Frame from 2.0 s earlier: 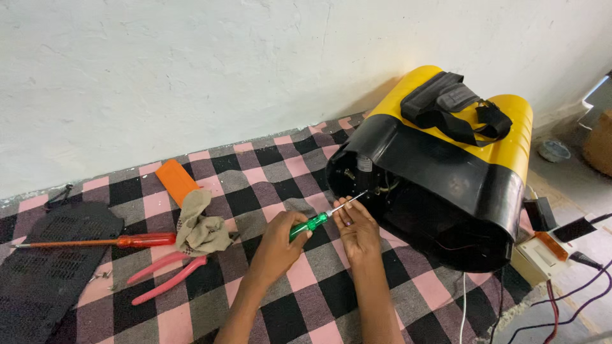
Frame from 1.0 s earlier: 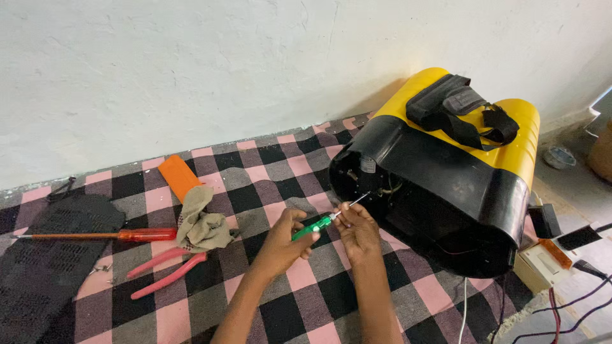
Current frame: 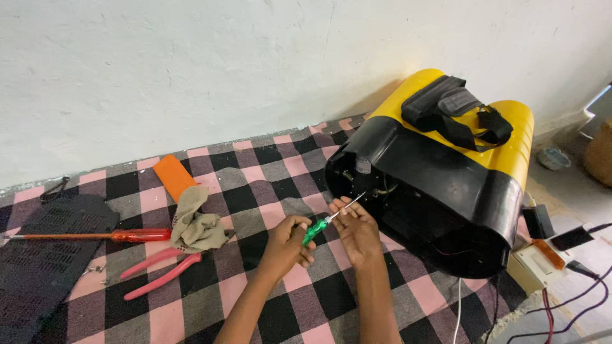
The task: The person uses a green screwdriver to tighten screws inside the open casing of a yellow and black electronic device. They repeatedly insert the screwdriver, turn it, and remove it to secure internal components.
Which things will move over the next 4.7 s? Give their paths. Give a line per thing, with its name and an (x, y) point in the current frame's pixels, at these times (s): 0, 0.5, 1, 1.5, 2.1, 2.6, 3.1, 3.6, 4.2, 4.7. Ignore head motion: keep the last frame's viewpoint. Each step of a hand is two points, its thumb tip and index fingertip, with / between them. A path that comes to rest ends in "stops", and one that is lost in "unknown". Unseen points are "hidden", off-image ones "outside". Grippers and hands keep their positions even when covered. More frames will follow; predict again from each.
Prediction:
green-handled screwdriver: (323, 223) (323, 222) (322, 222) (319, 221) (278, 205) (275, 206) (281, 207) (281, 210) (283, 211) (275, 206)
left hand: (305, 225)/(312, 224) (308, 226)/(314, 224) (310, 225)/(312, 222) (305, 225)/(313, 224) (266, 213)/(274, 208) (264, 214)/(273, 211) (270, 216)/(278, 215) (272, 216)/(279, 215) (272, 218)/(280, 216) (270, 217)/(275, 213)
right hand: (345, 209)/(344, 202) (347, 206)/(348, 201) (349, 206)/(350, 198) (366, 193)/(354, 194) (371, 197)/(358, 194) (377, 195)/(362, 191) (371, 186)/(363, 193) (368, 185)/(360, 192) (351, 188)/(352, 194) (311, 222)/(309, 212)

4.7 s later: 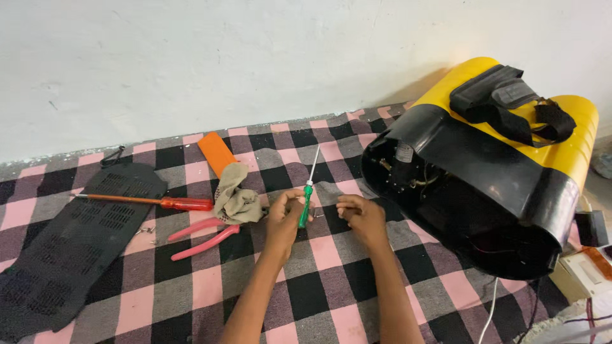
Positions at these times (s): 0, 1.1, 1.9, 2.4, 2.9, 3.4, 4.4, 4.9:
green-handled screwdriver: (309, 189) (360, 218) (361, 219) (366, 217) (369, 221) (367, 216) stops
left hand: (304, 199)/(308, 196) (344, 238)/(346, 226) (349, 245)/(350, 228) (350, 242)/(350, 223) (359, 237)/(352, 242) (361, 236)/(351, 223) (347, 214)/(351, 225) (352, 238)/(345, 230)
right hand: (341, 209)/(340, 199) (382, 203)/(378, 200) (385, 200)/(383, 200) (387, 199)/(385, 200) (386, 203)/(382, 197) (380, 202)/(382, 201) (358, 215)/(358, 204) (354, 213)/(362, 205)

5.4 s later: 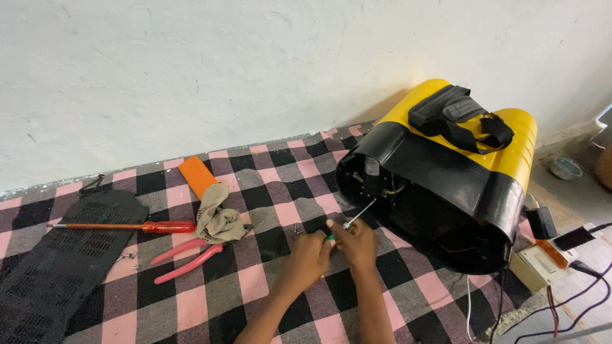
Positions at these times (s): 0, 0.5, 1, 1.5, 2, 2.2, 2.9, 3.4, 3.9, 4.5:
left hand: (331, 239)/(324, 244) (335, 235)/(333, 237) (330, 236)/(337, 242) (343, 243)/(336, 231) (341, 247)/(343, 242) (343, 252)/(339, 237) (340, 244)/(338, 233) (344, 252)/(333, 235) (334, 239)/(335, 238) (339, 236)/(331, 231)
right hand: (329, 221)/(337, 224) (345, 224)/(347, 216) (355, 221)/(351, 216) (355, 216)/(356, 218) (359, 216)/(358, 213) (356, 215)/(367, 217) (359, 212)/(366, 212) (357, 213)/(356, 211) (357, 215)/(358, 211) (356, 212)/(361, 210)

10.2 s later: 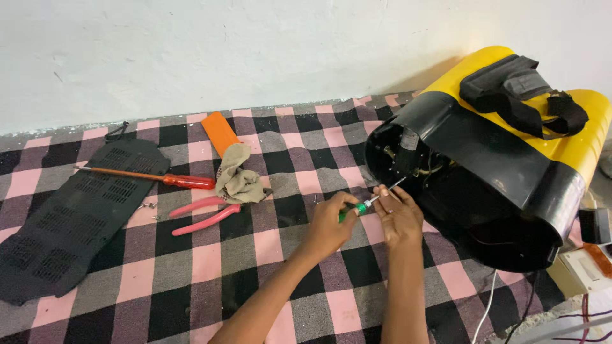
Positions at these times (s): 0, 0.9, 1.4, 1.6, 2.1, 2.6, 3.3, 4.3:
green-handled screwdriver: (362, 206) (369, 211) (349, 194) (343, 191) (327, 176) (338, 191) (356, 198) (363, 203)
left hand: (356, 213)/(355, 203) (361, 224)/(358, 211) (334, 202)/(342, 197) (330, 197)/(337, 193) (316, 189)/(318, 183) (323, 197)/(329, 192) (347, 216)/(347, 197) (349, 202)/(358, 202)
right hand: (385, 193)/(392, 186) (393, 190)/(402, 188) (414, 184)/(399, 181) (408, 181)/(401, 180) (354, 199)/(356, 197) (352, 190)/(344, 188) (369, 193)/(364, 191) (382, 191)/(379, 186)

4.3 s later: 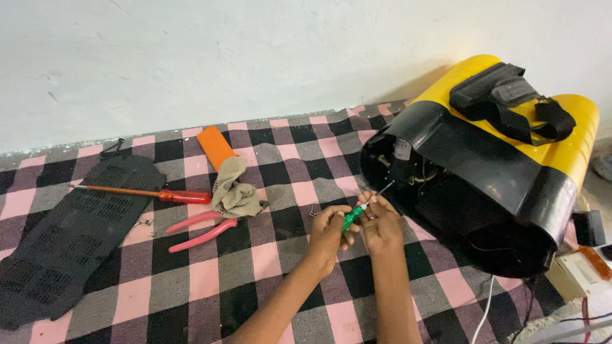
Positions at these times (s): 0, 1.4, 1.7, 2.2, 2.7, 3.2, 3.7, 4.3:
left hand: (345, 211)/(354, 210) (335, 206)/(344, 212) (343, 217)/(334, 205) (328, 211)/(340, 215) (351, 220)/(346, 216) (354, 225)/(343, 213) (349, 217)/(348, 213) (350, 220)/(347, 218)
right hand: (377, 198)/(374, 193) (354, 206)/(353, 193) (354, 202)/(359, 198) (355, 204)/(354, 194) (350, 198)/(362, 202) (355, 201)/(366, 199) (359, 206)/(359, 195) (354, 200)/(362, 197)

